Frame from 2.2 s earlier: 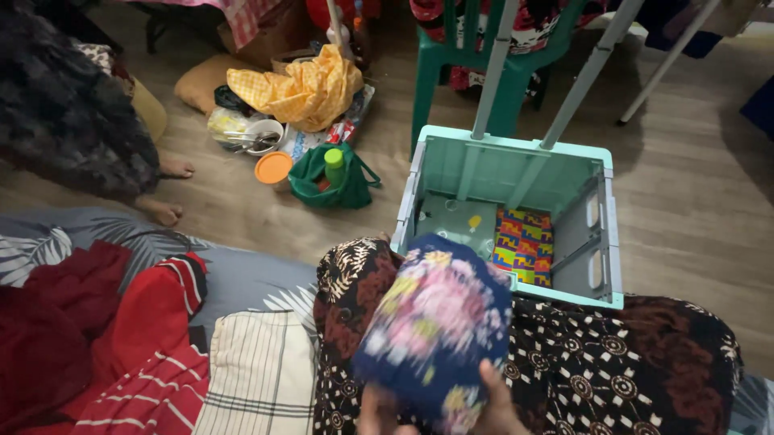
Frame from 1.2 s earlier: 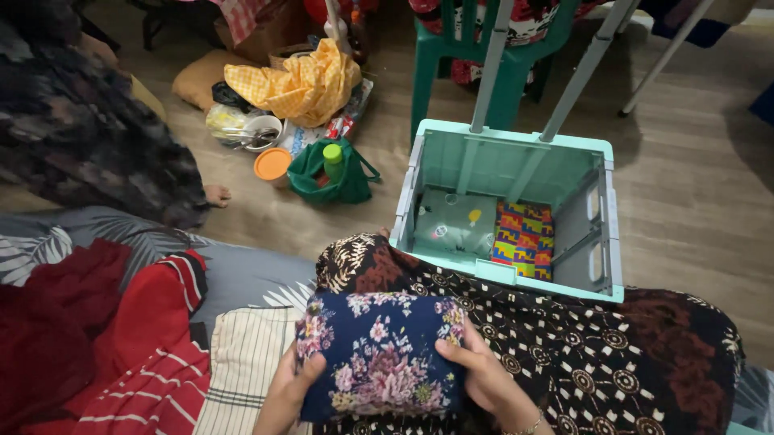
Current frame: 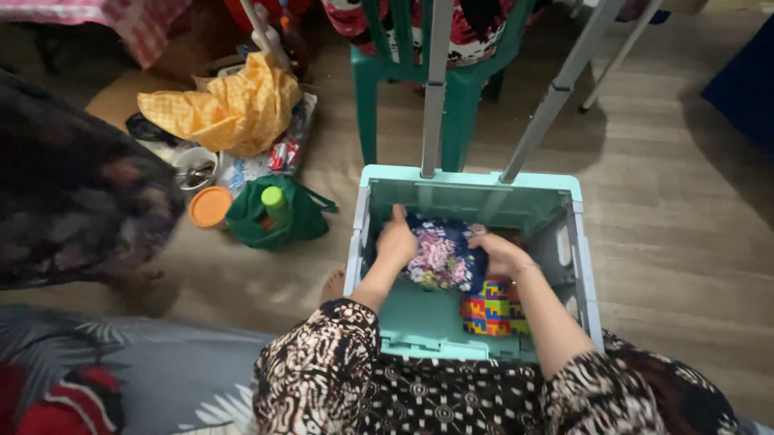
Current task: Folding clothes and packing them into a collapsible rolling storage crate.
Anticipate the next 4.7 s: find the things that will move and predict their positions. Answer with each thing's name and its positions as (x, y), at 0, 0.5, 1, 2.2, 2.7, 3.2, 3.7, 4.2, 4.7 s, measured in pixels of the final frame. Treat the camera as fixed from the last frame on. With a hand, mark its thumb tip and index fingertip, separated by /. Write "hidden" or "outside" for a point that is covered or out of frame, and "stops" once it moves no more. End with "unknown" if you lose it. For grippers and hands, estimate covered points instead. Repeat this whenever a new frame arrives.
navy floral folded garment: (441, 255) (429, 251) (429, 246) (420, 259) (420, 261) (421, 254) (410, 246) stops
left hand: (409, 234)/(397, 212) (409, 247)/(389, 222) (412, 256)/(403, 222) (429, 256)/(417, 228) (419, 276)/(422, 230) (423, 271)/(423, 225) (443, 299)/(438, 258) outside outside
right hand: (471, 248)/(466, 246) (455, 243)/(464, 234) (450, 244)/(464, 216) (428, 249)/(428, 226) (422, 277)/(425, 233) (424, 274)/(426, 229) (443, 276)/(438, 259) (281, 429)/(285, 384) outside

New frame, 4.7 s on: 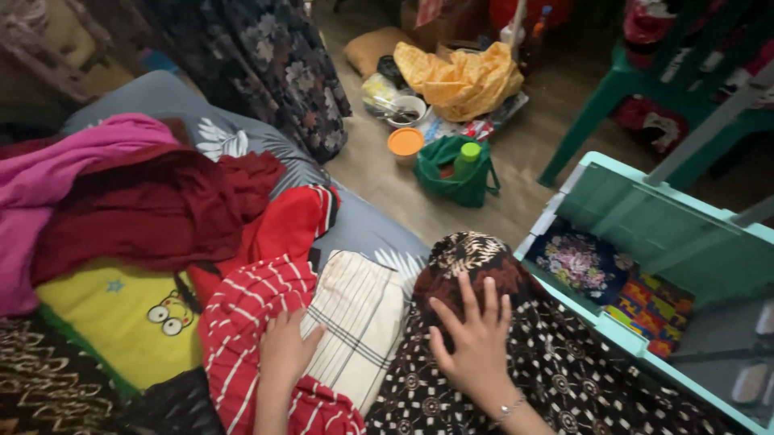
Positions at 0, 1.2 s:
cream cloth with dark stripes: (353, 326) (296, 337)
left hand: (319, 331)/(295, 308) (273, 313)/(256, 308)

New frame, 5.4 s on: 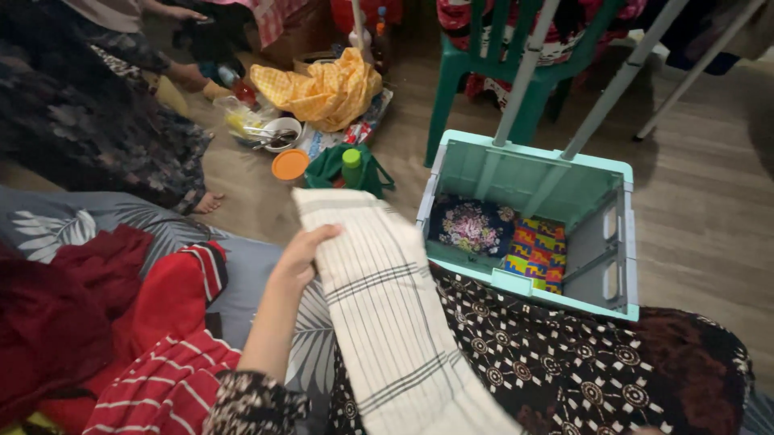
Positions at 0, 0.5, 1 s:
cream cloth with dark stripes: (387, 326) (498, 335) hidden
left hand: (342, 233)/(349, 232) (280, 304)/(279, 271) (304, 320)/(298, 291)

